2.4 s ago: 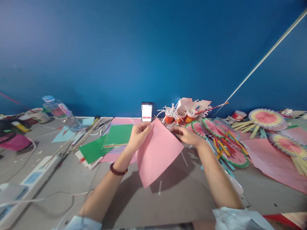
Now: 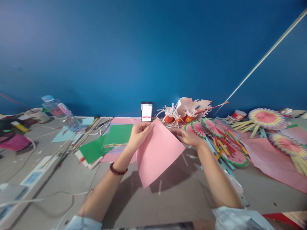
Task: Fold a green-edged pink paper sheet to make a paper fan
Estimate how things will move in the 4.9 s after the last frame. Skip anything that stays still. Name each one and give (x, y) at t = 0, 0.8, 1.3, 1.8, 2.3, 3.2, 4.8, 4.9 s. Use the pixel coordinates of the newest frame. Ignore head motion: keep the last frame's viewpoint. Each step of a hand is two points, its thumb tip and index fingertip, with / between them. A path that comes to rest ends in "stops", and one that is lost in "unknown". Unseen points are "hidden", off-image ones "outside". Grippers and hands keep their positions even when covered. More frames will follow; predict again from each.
green-edged pink paper sheet: (158, 151) (158, 152) (157, 153) (158, 154) (158, 154) (154, 152) (152, 157) (152, 157)
right hand: (170, 136)/(165, 137) (170, 135)/(165, 137) (169, 136)/(165, 136) (168, 136)/(164, 136) (167, 137)/(165, 137) (169, 131)/(170, 133) (168, 135)/(170, 128) (168, 135)/(169, 129)

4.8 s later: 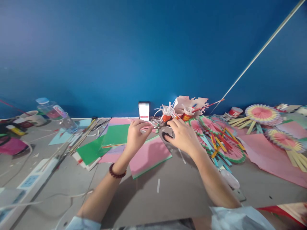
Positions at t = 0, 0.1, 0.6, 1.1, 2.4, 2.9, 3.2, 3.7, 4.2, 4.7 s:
black-handled scissors: (163, 131) (162, 132) (169, 129) (173, 141) stops
thin paper offcut: (151, 127) (149, 127) hidden hidden (161, 130) (165, 123) (171, 112) hidden hidden hidden
left hand: (152, 126)/(152, 126) (152, 126)/(152, 128) (141, 118)/(140, 123) (145, 118)/(143, 127) (156, 130)/(161, 131) (157, 132)/(159, 131) (152, 137)/(152, 138) (150, 140)/(150, 140) (154, 146)/(153, 140) (154, 146)/(153, 140)
right hand: (165, 134)/(167, 127) (165, 134)/(166, 128) (171, 131)/(171, 128) (172, 142)/(174, 140) (163, 129)/(160, 131) (167, 122)/(166, 124) (171, 114)/(169, 114) (170, 116)/(168, 118) (171, 116)/(168, 116) (172, 116)/(169, 114)

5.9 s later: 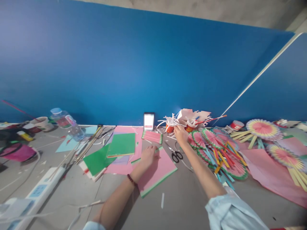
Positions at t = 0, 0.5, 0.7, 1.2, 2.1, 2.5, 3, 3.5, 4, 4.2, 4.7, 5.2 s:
green-edged pink paper sheet: (157, 169) (157, 169) (157, 169) (157, 169) (166, 165) (165, 158) (174, 178) (163, 185) (159, 188) (159, 188) (160, 158) (155, 158)
left hand: (158, 157)/(157, 151) (159, 158)/(157, 151) (158, 157)/(157, 151) (157, 156)/(158, 150) (181, 187)/(173, 156) (162, 178)/(172, 168) (153, 151)/(155, 147) unknown
right hand: (175, 128)/(172, 128) (175, 131)/(172, 127) (176, 128)/(172, 126) (174, 133)/(171, 131) (179, 147)/(176, 145) (184, 153)/(181, 149) (186, 145)/(182, 145) (168, 155)/(167, 156) (167, 159)/(165, 159) (168, 159)/(165, 160) (178, 149)/(178, 149) (166, 174)/(170, 163)

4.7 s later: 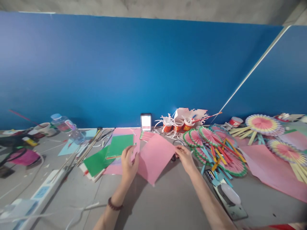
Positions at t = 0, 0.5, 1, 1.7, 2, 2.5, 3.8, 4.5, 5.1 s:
green-edged pink paper sheet: (155, 157) (151, 158) (153, 164) (155, 148) (153, 157) (155, 154) stops
left hand: (136, 153)/(137, 146) (157, 175)/(162, 170) (143, 179)/(149, 175) (139, 166)/(145, 161) (142, 173)/(147, 169) unknown
right hand: (174, 149)/(174, 148) (162, 173)/(167, 163) (174, 171)/(169, 164) (173, 167)/(167, 165) (168, 172)/(162, 172) (167, 170)/(164, 173) (168, 170)/(167, 171) stops

